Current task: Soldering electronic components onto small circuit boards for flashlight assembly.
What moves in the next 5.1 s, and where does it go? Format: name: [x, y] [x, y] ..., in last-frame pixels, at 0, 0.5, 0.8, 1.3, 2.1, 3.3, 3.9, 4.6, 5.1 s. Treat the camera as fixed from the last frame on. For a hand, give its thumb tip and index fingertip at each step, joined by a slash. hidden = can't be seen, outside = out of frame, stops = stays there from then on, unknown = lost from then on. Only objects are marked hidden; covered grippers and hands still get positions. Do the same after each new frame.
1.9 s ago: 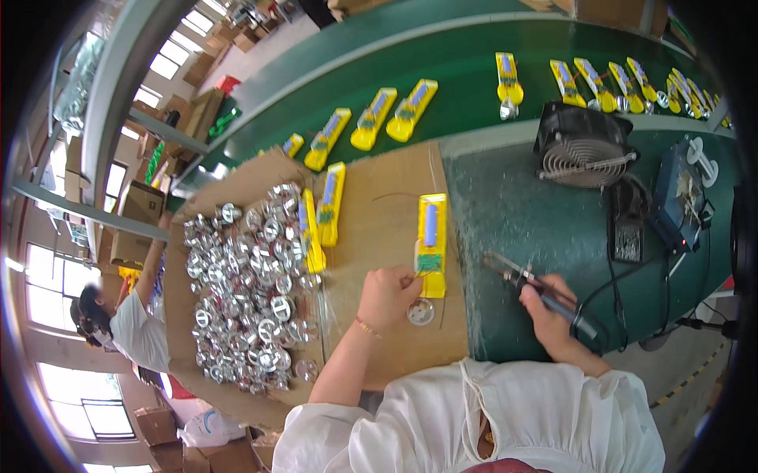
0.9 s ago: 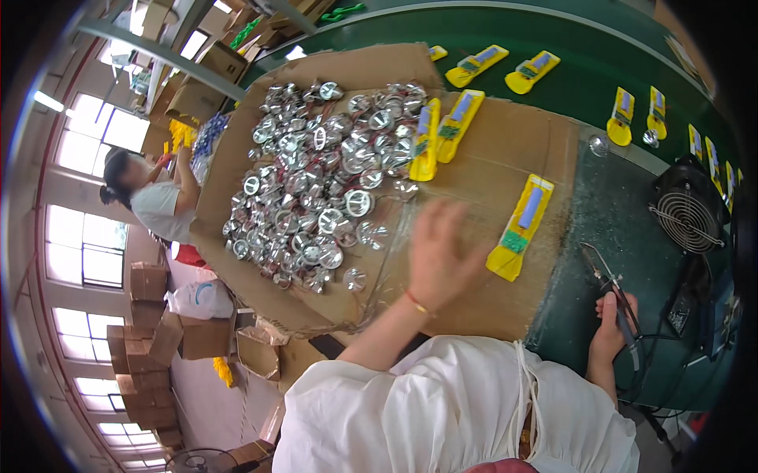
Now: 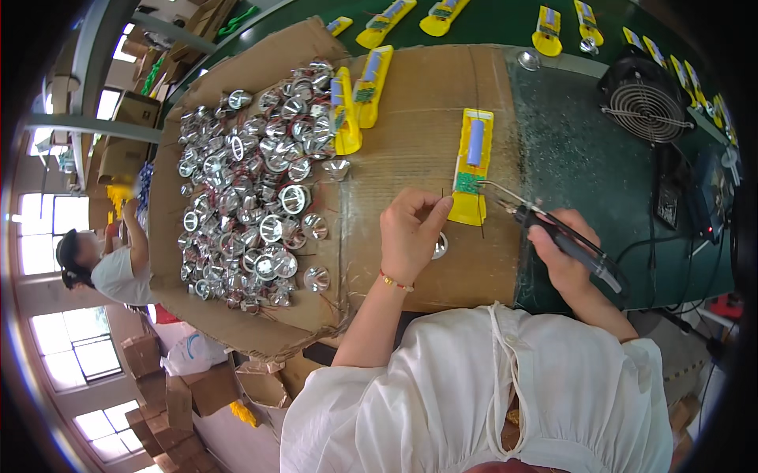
soldering iron with solder feeder: [566, 242] [560, 242] [561, 242] [567, 241] [559, 229] [591, 239] [592, 243] [593, 241] [600, 228]
yellow flashlight housing with circuit board: [473, 167] [473, 167] [473, 167] [473, 167] [473, 167] [493, 97] [530, 38] [532, 10] [532, 10]
yellow flashlight housing with circuit board: [444, 13] [444, 13] [444, 13] [444, 13] [444, 13] [444, 13] [444, 13] [480, 35] [472, 172]
silver reflector cup with wires: [438, 245] [448, 240] [448, 238] [448, 239] [445, 236] [509, 140] [542, 56] [549, 31] [549, 31]
left hand: [445, 203]/[440, 204] [458, 202]/[451, 203] [458, 202]/[450, 201] [458, 201]/[450, 202] [461, 199]/[450, 204] [473, 122]/[464, 123] [531, 57]/[514, 23] [449, 60]/[446, 63] [332, 206]/[319, 198]
right hand: [534, 230]/[544, 221] [528, 231]/[537, 226] [531, 229]/[538, 225] [538, 226]/[543, 221] [525, 217]/[531, 215] [566, 226]/[571, 223] [562, 235]/[573, 228] [566, 228]/[574, 223] [579, 211]/[579, 206]

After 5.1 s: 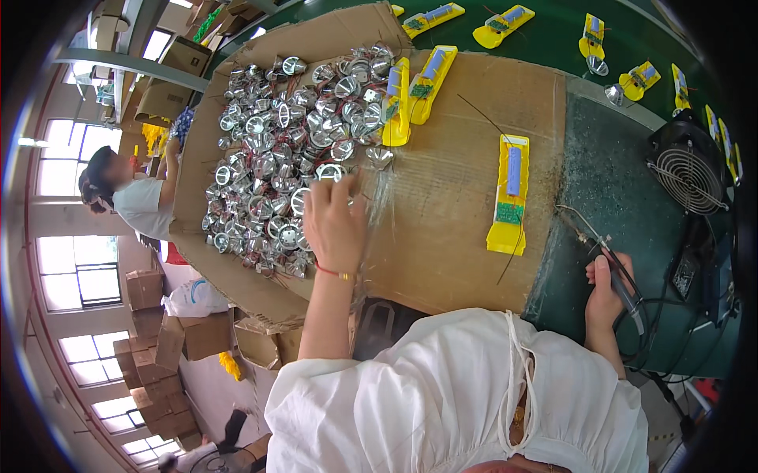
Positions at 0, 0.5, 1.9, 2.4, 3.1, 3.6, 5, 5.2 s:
soldering iron with solder feeder: [616, 279] [613, 294] [620, 282] [603, 293] [583, 290] [591, 287] [611, 281] [618, 274]
yellow flashlight housing with circuit board: [503, 25] [503, 25] [503, 25] [503, 25] [503, 25] [503, 25] [528, 106] [517, 189]
silver reflector cup with wires: [330, 175] [423, 222] [478, 252] [470, 245] [488, 263] [489, 262] [589, 62] [589, 62]
left hand: [367, 193]/[356, 182] [408, 193]/[410, 192] [493, 223]/[482, 229] [438, 245]/[436, 238] [496, 233]/[490, 231] [497, 231]/[490, 233] [532, 148]/[525, 110] [492, 222]/[477, 186]
right hand: [601, 257]/[602, 252] [590, 273]/[595, 266] [603, 264]/[614, 257] [588, 272]/[594, 265] [558, 270]/[567, 267] [574, 270]/[578, 265] [595, 264]/[601, 260] [606, 258]/[608, 254]

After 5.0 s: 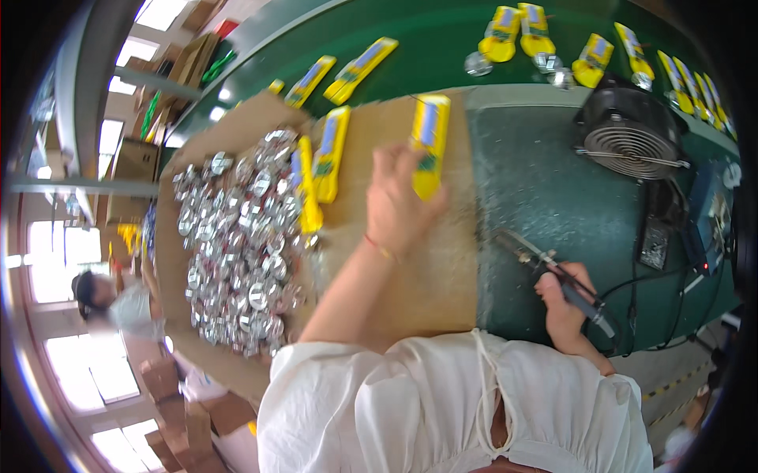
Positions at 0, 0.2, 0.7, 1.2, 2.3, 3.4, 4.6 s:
soldering iron with solder feeder: [566, 287] [572, 278] [577, 288] [536, 319] [546, 316] [541, 307] [567, 289]
yellow flashlight housing with circuit board: [429, 144] [436, 236] stops
yellow flashlight housing with circuit board: [361, 69] [361, 69] [361, 69] [361, 69] [361, 69] [361, 69] [418, 123]
silver reflector cup with wires: hidden hidden hidden [422, 313] [418, 313] [419, 308] [479, 82]
left hand: [444, 185]/[425, 151] [419, 275]/[392, 249] [263, 245]/[260, 246] [427, 274]/[422, 272] [399, 262]/[394, 266] [426, 265]/[422, 268] [419, 158]/[409, 113]
right hand: [543, 277]/[551, 269] [554, 267]/[558, 260] [558, 271]/[562, 265] [503, 308]/[514, 298] [519, 302]/[527, 294] [511, 289]/[517, 281] [544, 280]/[552, 274]

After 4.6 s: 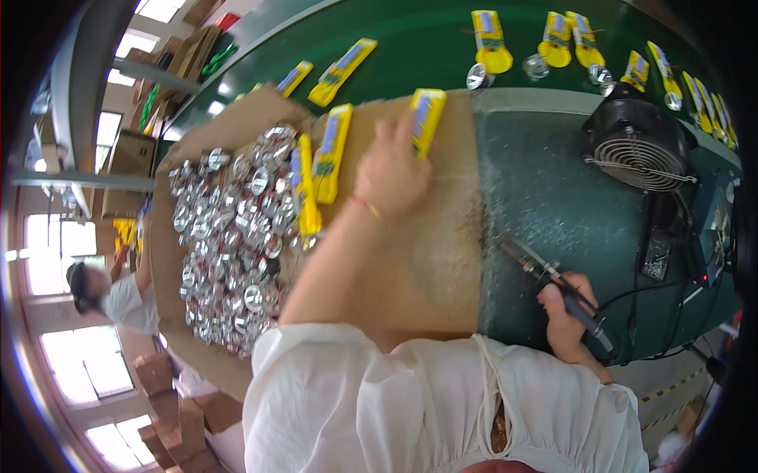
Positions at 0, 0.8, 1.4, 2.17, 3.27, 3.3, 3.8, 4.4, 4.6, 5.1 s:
soldering iron with solder feeder: [568, 298] [577, 307] [547, 345] [522, 330] [529, 336] [529, 337] [510, 350] [573, 305] [574, 302] [568, 297]
yellow flashlight housing with circuit board: [424, 124] [442, 254] [442, 254] [442, 254] [442, 254] [442, 254] [442, 254] [442, 254] [440, 257] [450, 193]
silver reflector cup with wires: hidden [261, 280] [283, 310] [396, 319] hidden hidden hidden hidden hidden [421, 272]
left hand: [424, 160]/[414, 113] [298, 260]/[294, 263] [277, 280]/[279, 277] [422, 289]/[421, 290] [431, 299]/[427, 295] [431, 297]/[427, 293] [429, 294]/[425, 291] [429, 293]/[423, 292] [427, 293]/[422, 293] [431, 223]/[428, 227]
right hand: [546, 289]/[554, 283] [558, 289]/[561, 283] [516, 333]/[526, 322] [489, 317]/[498, 309] [500, 326]/[511, 315] [499, 326]/[510, 316] [483, 336]/[495, 330] [555, 294]/[566, 279] [555, 289]/[564, 273] [547, 286]/[555, 276]

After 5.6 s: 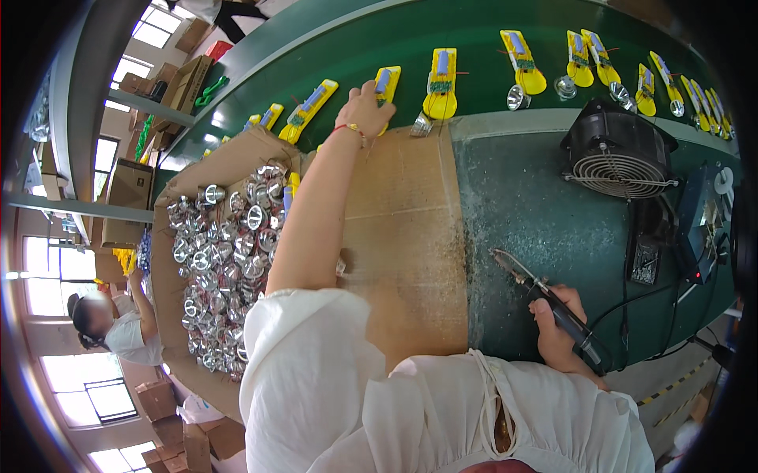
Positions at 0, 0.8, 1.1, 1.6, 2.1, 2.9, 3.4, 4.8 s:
soldering iron with solder feeder: [559, 311] [565, 311] [527, 348] [504, 345] [513, 343] [518, 355] [512, 351] [549, 320]
yellow flashlight housing with circuit board: [384, 95] [387, 135] stops
yellow flashlight housing with circuit board: [320, 189] [320, 189] [320, 189] [320, 189] [320, 189] [320, 189] [320, 189] [333, 168]
silver reflector cup with wires: [336, 280] [336, 280] [364, 339] hidden hidden [397, 351] [404, 356] [367, 141]
left hand: [390, 112]/[372, 84] [309, 272]/[305, 270] [352, 314]/[356, 314] [409, 309]/[406, 311] [411, 309]/[408, 310] [403, 321]/[404, 319] [420, 314]/[416, 314] [353, 147]/[335, 119]
right hand: [535, 304]/[544, 296] [548, 297]/[550, 286] [500, 341]/[508, 327] [472, 339]/[481, 331] [480, 335]/[488, 328] [486, 347]/[498, 335] [479, 343]/[489, 334] [524, 309]/[530, 302]

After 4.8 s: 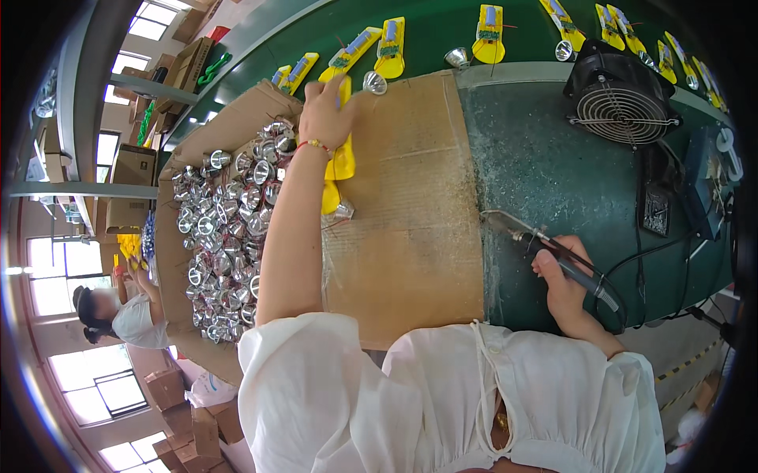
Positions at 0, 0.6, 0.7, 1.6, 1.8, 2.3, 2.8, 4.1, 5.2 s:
soldering iron with solder feeder: [566, 265] [568, 260] [571, 261] [538, 307] [535, 305] [533, 292] [543, 293] [528, 288] [578, 267]
yellow flashlight housing with circuit board: [340, 118] [428, 233] stops
silver reflector cup with wires: [342, 210] [342, 210] [342, 210] [413, 299] hidden hidden hidden hidden [411, 68]
left hand: [360, 99]/[340, 75] [356, 225]/[330, 224] [342, 226]/[323, 224] [415, 266]/[414, 264] [418, 260]/[415, 262] [427, 259]/[422, 261] [426, 259]/[421, 260] [424, 255]/[420, 258] [399, 68]/[373, 54]
right hand: [539, 253]/[545, 247] [545, 247]/[549, 239] [546, 247]/[550, 240] [509, 298]/[518, 284] [500, 296]/[511, 282] [497, 282]/[508, 274] [509, 280]/[516, 271] [495, 276]/[502, 269] [549, 254]/[555, 248]

